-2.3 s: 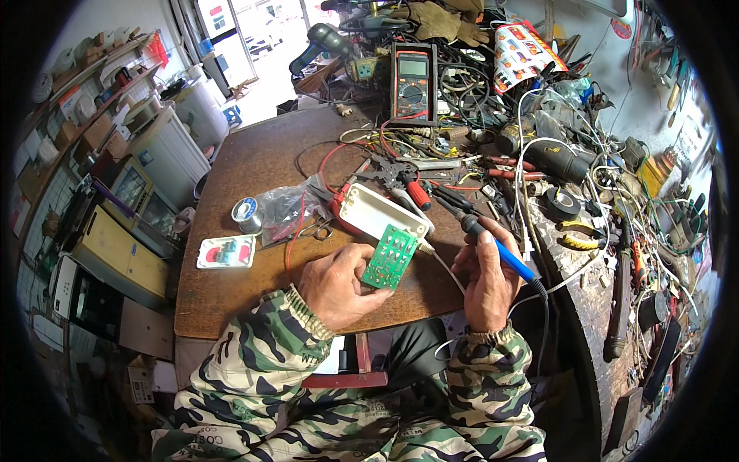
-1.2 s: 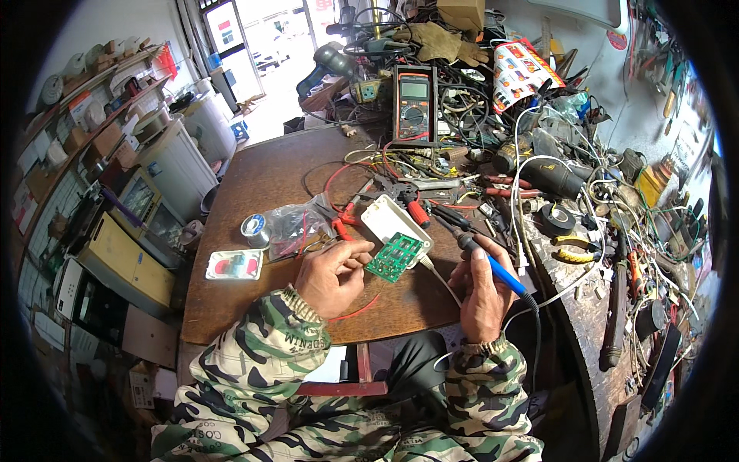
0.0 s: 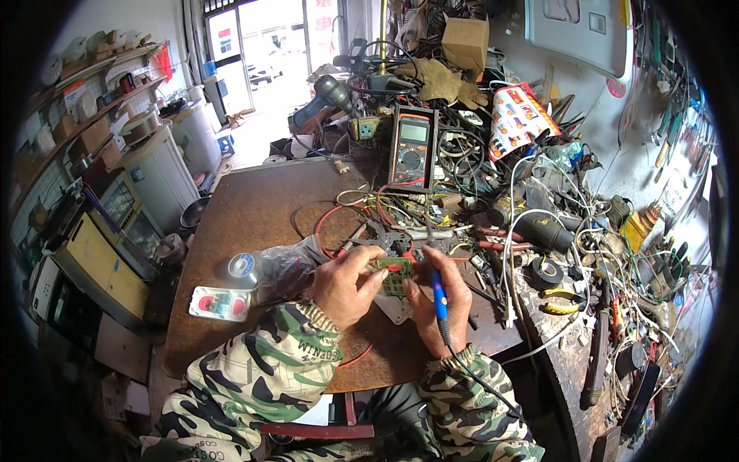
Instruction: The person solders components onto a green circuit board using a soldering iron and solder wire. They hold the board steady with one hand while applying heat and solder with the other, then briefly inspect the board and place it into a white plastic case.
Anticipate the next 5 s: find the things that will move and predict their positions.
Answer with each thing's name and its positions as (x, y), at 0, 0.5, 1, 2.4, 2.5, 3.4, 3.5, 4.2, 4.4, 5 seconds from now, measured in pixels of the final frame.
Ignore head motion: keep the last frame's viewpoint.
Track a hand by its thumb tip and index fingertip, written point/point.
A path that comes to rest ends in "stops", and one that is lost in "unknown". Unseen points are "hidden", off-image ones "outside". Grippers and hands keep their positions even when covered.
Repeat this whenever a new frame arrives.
green circuit board: (395, 277) (393, 279) (393, 282) (390, 280) (388, 280) (382, 280) (385, 281) (391, 326) (392, 329) (394, 334)
blue-handled soldering iron: (438, 286) (433, 290) (431, 291) (436, 285) (435, 286) (435, 287) (437, 286) (502, 346) (493, 398) (439, 424)
left hand: (381, 271)/(378, 252) (384, 273)/(376, 263) (378, 272)/(375, 267) (375, 267)/(374, 261) (374, 267)/(374, 261) (366, 267)/(367, 262) (369, 271)/(370, 262) (384, 358)/(394, 333) (376, 357)/(389, 333) (387, 355)/(402, 324)
right hand: (408, 282)/(424, 249) (405, 286)/(417, 255) (404, 289)/(414, 259) (410, 279)/(421, 254) (410, 280)/(421, 255) (411, 278)/(421, 252) (417, 274)/(425, 250) (489, 329)/(488, 301) (480, 383)/(480, 355) (427, 407)/(437, 397)

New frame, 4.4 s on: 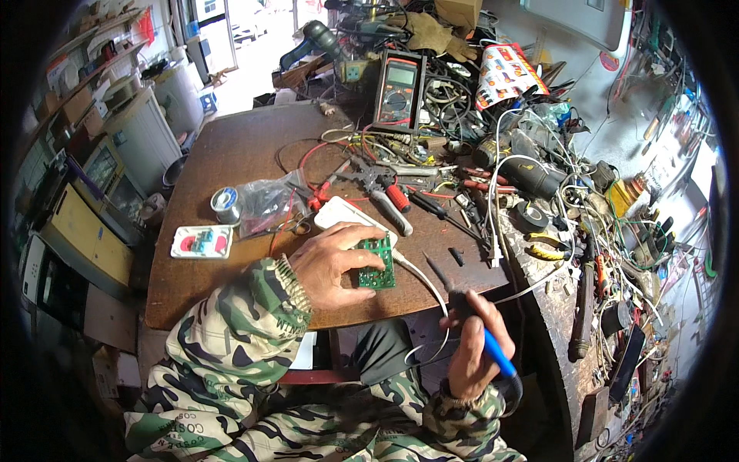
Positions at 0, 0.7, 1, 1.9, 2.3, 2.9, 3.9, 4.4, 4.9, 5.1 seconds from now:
blue-handled soldering iron: (483, 335) (428, 364) (430, 362) (421, 346) (428, 346) (445, 351) (431, 345) (430, 344) (430, 345) (438, 348)
left hand: (359, 293)/(372, 266) (370, 292)/(385, 256) (370, 292)/(386, 257) (370, 291)/(393, 256) stops
right hand: (469, 316)/(467, 288) (414, 345)/(425, 334) (415, 342)/(425, 332) (399, 329)/(410, 313) (401, 324)/(417, 310) (419, 328)/(433, 316) (409, 325)/(418, 313) (407, 323)/(419, 311) (410, 324)/(419, 313) (417, 325)/(425, 314)

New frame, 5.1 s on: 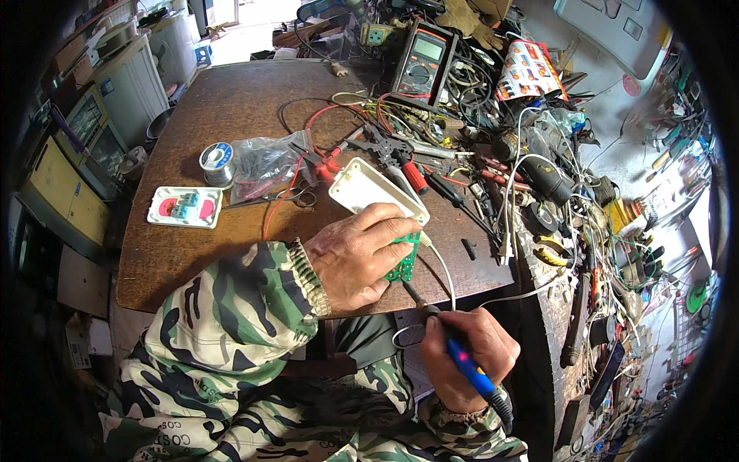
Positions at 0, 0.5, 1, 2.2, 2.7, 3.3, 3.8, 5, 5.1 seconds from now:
green circuit board: (402, 256) (396, 254) (392, 253) (357, 230) (358, 223) (343, 208) (378, 201) (365, 197) (364, 197)
blue-handled soldering iron: (456, 350) (469, 360) (465, 361) hidden hidden hidden hidden hidden hidden
white plastic case with cord: (376, 195) (376, 195) (376, 195) (376, 195) (376, 195) (376, 195) (382, 211) (372, 227) (372, 227)
left hand: (380, 276)/(413, 244) (382, 276)/(408, 244) (374, 278)/(403, 246) (347, 254)/(354, 200) (355, 234)/(377, 197) (337, 233)/(339, 195) (379, 191)/(368, 192) (355, 156)/(340, 193) (356, 160)/(342, 191)
right hand: (434, 323)/(447, 313) (452, 332)/(459, 329) (443, 334)/(455, 328) (661, 396)/(664, 397) unknown

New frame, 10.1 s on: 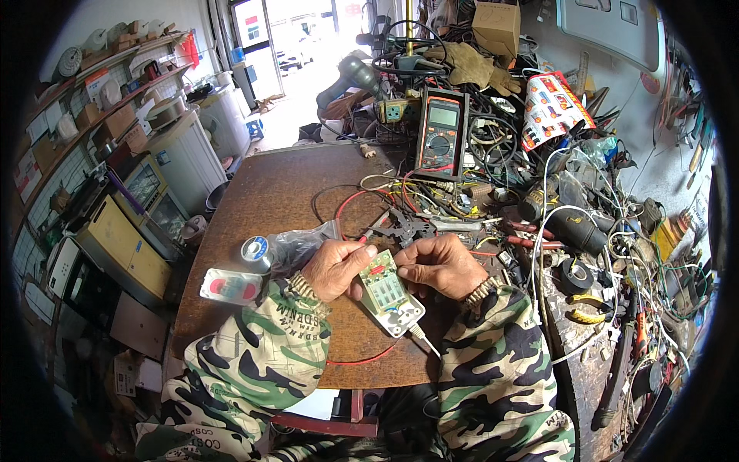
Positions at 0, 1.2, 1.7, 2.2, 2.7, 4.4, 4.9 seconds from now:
green circuit board: (382, 281) (381, 308) (372, 314) (365, 319) (374, 318) stops
white plastic case with cord: (393, 310) (378, 325) (377, 328) (375, 334) (385, 326) stops
left hand: (373, 247)/(375, 269) (364, 281)/(379, 278) (353, 328)/(381, 282) (350, 332)/(372, 288) (346, 328)/(371, 290) (347, 326)/(370, 284) (353, 324)/(376, 285)
right hand: (400, 270)/(395, 270) (375, 342)/(395, 302) (373, 348)/(394, 301) (397, 360)/(418, 328) (408, 354)/(426, 317) (416, 353)/(428, 314) (416, 353)/(428, 314)

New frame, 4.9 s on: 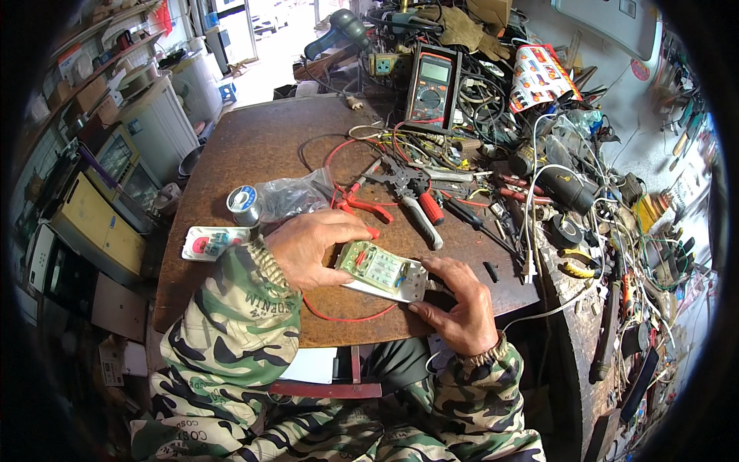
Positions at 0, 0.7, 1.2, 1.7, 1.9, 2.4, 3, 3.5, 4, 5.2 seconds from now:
left hand: (348, 278)/(372, 234) (352, 280)/(371, 234) (353, 280)/(370, 235) (359, 281)/(368, 239) (360, 283)/(369, 239) (358, 286)/(369, 249) (358, 277)/(372, 252) (351, 275)/(368, 252) (353, 269)/(367, 249) (360, 264)/(372, 244)
right hand: (416, 307)/(428, 265) (417, 306)/(428, 264) (417, 306)/(429, 263) (416, 305)/(430, 259) (418, 305)/(431, 259) (416, 304)/(430, 261) (418, 305)/(429, 267) (418, 306)/(428, 272) (389, 314)/(401, 269) (409, 298)/(412, 272)

